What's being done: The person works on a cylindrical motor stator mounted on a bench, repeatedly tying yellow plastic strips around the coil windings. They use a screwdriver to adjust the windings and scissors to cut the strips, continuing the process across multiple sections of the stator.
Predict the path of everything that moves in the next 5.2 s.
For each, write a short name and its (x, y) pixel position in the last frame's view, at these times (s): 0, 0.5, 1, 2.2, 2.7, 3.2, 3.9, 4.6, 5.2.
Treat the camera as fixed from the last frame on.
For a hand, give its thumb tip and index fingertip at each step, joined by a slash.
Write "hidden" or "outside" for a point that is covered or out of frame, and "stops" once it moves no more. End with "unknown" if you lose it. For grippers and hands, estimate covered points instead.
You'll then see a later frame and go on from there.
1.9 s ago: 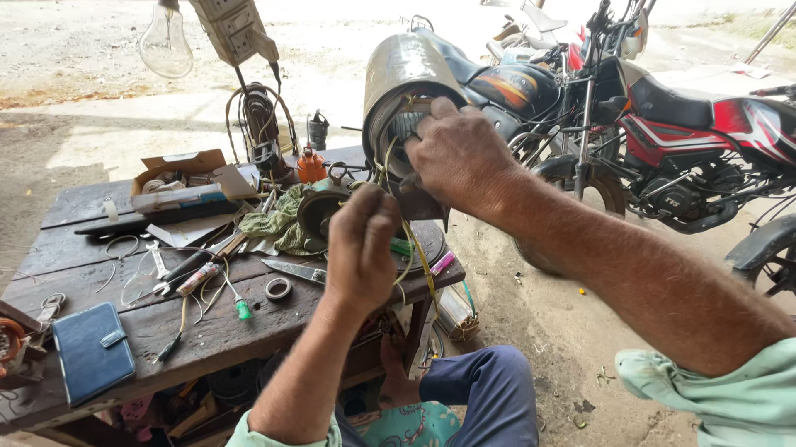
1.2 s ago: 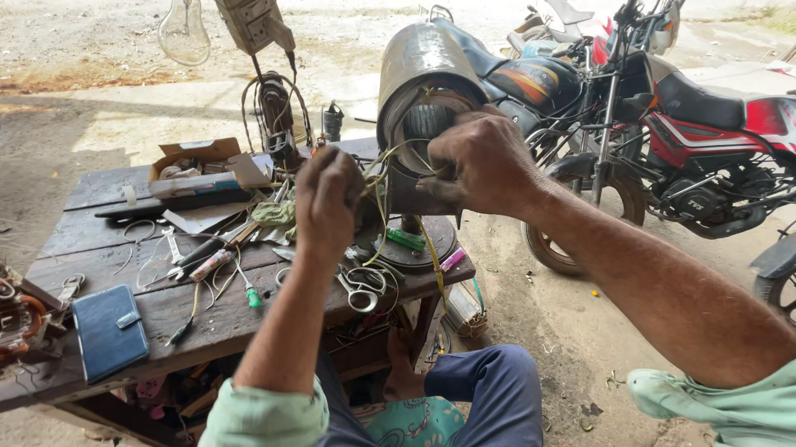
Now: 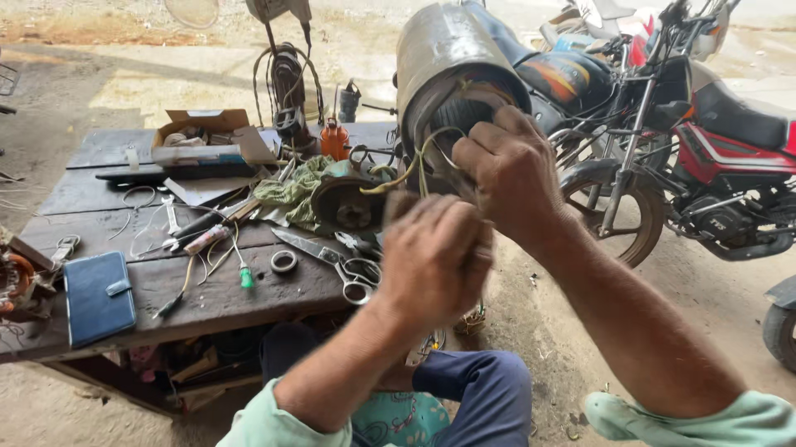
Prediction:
long yellow plastic strip: (422, 171) (421, 254) (412, 258) (407, 180) (413, 186) (404, 188) (421, 185) (428, 177) (411, 205)
left hand: (488, 232)/(475, 234) (428, 210)/(436, 181) (422, 234)/(440, 212) (411, 211)/(402, 224) (380, 213)/(359, 231) (366, 263)/(374, 260) (419, 285)/(426, 279) (413, 257)/(427, 236) (407, 250)/(419, 218)
right hand: (454, 159)/(464, 160) (431, 287)/(424, 276) (456, 215)/(468, 175) (417, 203)/(406, 175) (492, 140)/(511, 135) (511, 173)/(509, 185) (465, 167)/(455, 157) (498, 166)/(476, 155) (433, 248)/(433, 228)

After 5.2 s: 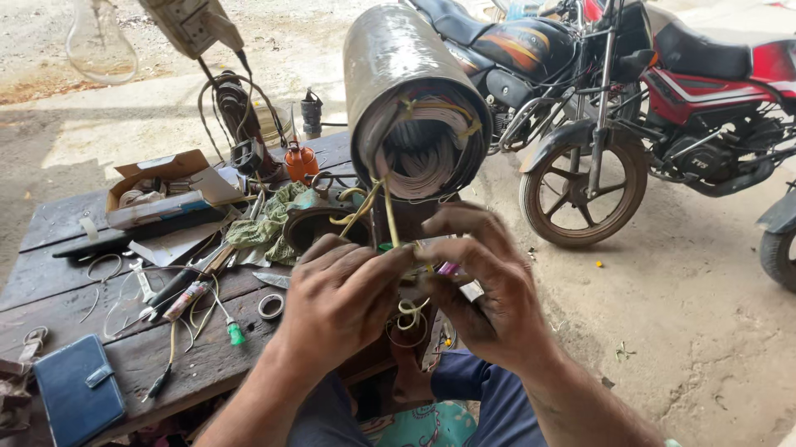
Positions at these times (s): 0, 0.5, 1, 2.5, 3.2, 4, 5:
large metal scissors: (279, 281) (279, 281) (279, 281) (279, 281) (279, 281) (279, 281) (302, 285)
long yellow plastic strip: (394, 236) (379, 279) (391, 229) (455, 195) (452, 250) (444, 262) (427, 260)
left hand: (399, 283)/(405, 250) (365, 335)/(386, 317) (367, 281)/(380, 249) (373, 252)/(370, 234) (395, 189)/(394, 157) (315, 206)/(299, 168) (440, 201)/(332, 129)
right hand: (426, 277)/(422, 257) (398, 299)/(370, 264) (389, 281)/(389, 261) (546, 220)/(556, 226) (413, 207)/(439, 185) (407, 373)/(416, 329) (338, 310)/(340, 293)

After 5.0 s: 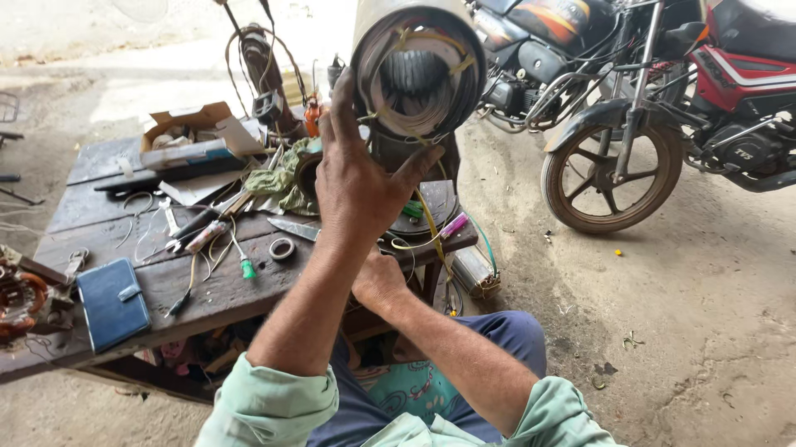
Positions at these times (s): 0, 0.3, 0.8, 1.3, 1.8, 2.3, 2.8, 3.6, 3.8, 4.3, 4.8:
large metal scissors: (311, 233) (313, 235) (429, 359) (508, 350) (482, 253) (471, 193) (415, 285) (327, 235) stops
long yellow plastic strip: (420, 205) (411, 172) (421, 159) (421, 156) (380, 158) (377, 159) (308, 311) (308, 339) (329, 345) (424, 268) (450, 229)
short yellow plastic strip offcut: hidden hidden hidden hidden hidden hidden (287, 275) (288, 311) (296, 297) (251, 236) (257, 209)
left hand: (438, 150)/(337, 70) (416, 155)/(355, 130) (450, 155)/(413, 139) (450, 173)/(448, 167) (367, 181)/(372, 175) (365, 181)/(372, 180) (288, 293)/(303, 300) (299, 339)/(314, 335) (308, 327)/(323, 324) (271, 251)/(246, 246) (395, 117)/(398, 115)
right hand: (342, 258)/(345, 244) (345, 267)/(353, 269) (418, 376)/(429, 360) (505, 384)/(511, 364) (523, 291)/(496, 274) (506, 231)/(498, 231) (443, 319)/(456, 317) (335, 333)/(325, 318) (350, 357)/(341, 347) (432, 279)/(437, 261) (455, 169)/(466, 146)

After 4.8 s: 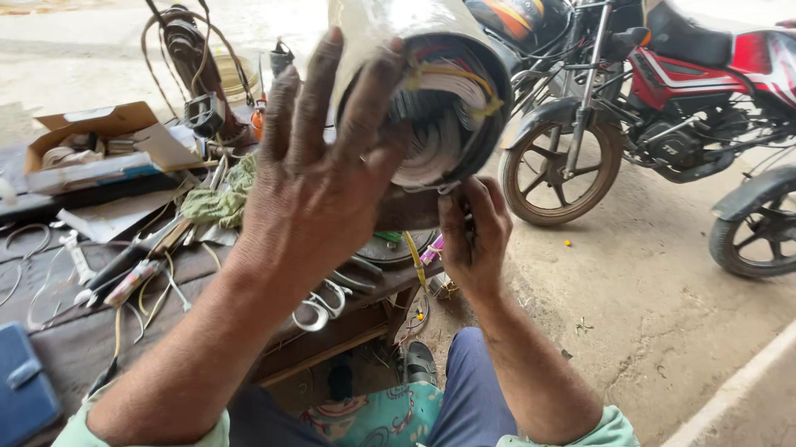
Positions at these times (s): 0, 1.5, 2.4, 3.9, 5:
long yellow plastic strip: (444, 267) hidden hidden (415, 261) (439, 244)
left hand: (384, 148)/(387, 145) (350, 209)/(332, 161) (358, 199)/(354, 163) (359, 189)/(311, 124) (333, 131)/(362, 69)
right hand: (447, 200)/(457, 172) (399, 217)/(416, 184) (422, 190)/(412, 164) (396, 197)/(427, 165) (420, 203)/(454, 145)

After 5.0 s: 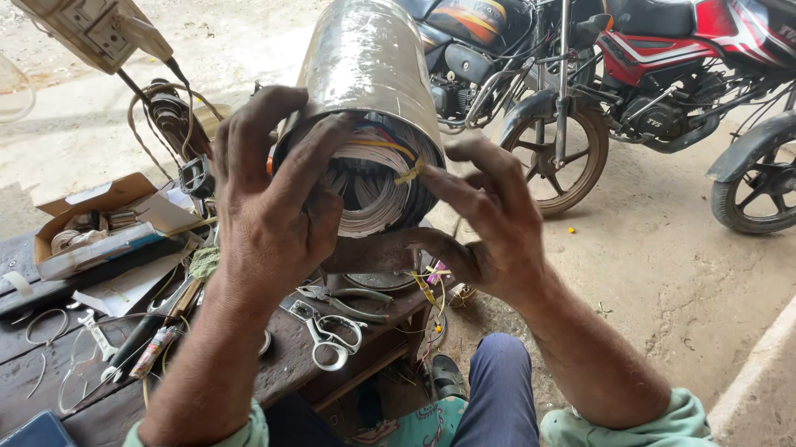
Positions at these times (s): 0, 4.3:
long yellow plastic strip: (442, 273) (477, 350)
left hand: (324, 185)/(341, 128) (268, 377)/(222, 370)
right hand: (417, 236)/(440, 178) (512, 331)/(512, 286)

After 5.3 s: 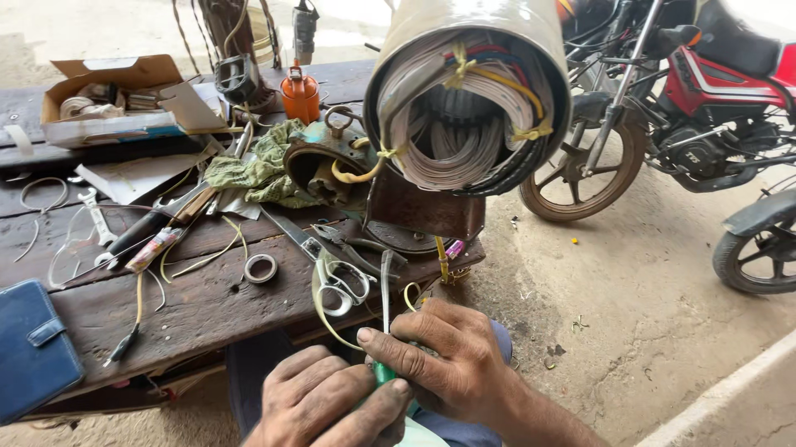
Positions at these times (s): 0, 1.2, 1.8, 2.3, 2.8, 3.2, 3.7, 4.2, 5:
green-handled screwdriver: (386, 341) (453, 346) (452, 252) (484, 253) (561, 303) (516, 320) (509, 307) (518, 310) (465, 304)
long yellow plastic strip: (336, 329) (387, 314) (427, 258) (446, 267) (487, 311) (451, 342) (460, 312) (450, 297) (421, 276)
left hand: (410, 400)/(399, 381) (283, 274)/(276, 266) (360, 208)/(364, 170) (375, 236)/(368, 195) (327, 229)/(306, 191) (375, 262)/(364, 235) (397, 274)/(395, 259) (415, 192)/(427, 163) (420, 196)/(441, 161)
right hand: (382, 367)/(371, 332) (422, 335)/(424, 312) (442, 266)/(447, 265) (469, 265)/(477, 257) (526, 321)/(556, 291) (477, 358)/(508, 311) (499, 332)/(504, 292) (502, 317)/(512, 299) (439, 299)/(463, 266)

